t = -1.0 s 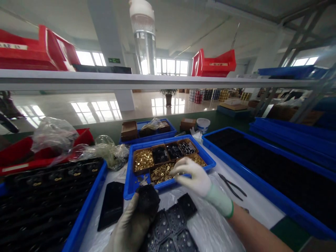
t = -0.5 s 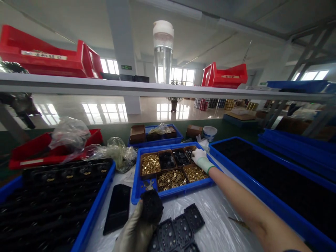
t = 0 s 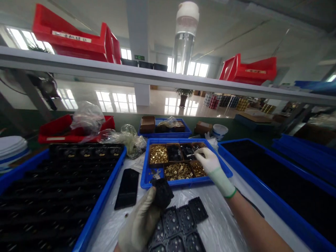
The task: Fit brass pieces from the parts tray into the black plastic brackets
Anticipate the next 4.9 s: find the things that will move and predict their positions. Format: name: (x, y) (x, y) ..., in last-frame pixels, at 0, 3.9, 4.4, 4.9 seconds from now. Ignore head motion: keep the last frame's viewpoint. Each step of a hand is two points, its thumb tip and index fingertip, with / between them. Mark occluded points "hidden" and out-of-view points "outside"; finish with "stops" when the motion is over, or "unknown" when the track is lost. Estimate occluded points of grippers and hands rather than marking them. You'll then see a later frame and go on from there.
right hand: (196, 154)/(194, 156) (182, 154)/(184, 154) (186, 154)/(185, 155) (185, 145)/(185, 146)

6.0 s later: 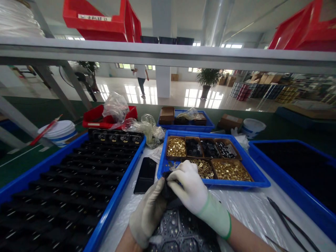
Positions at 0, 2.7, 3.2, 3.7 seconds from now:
right hand: (170, 180)/(169, 184) (191, 145)/(193, 139) (189, 148)/(189, 147) (178, 176)/(178, 182)

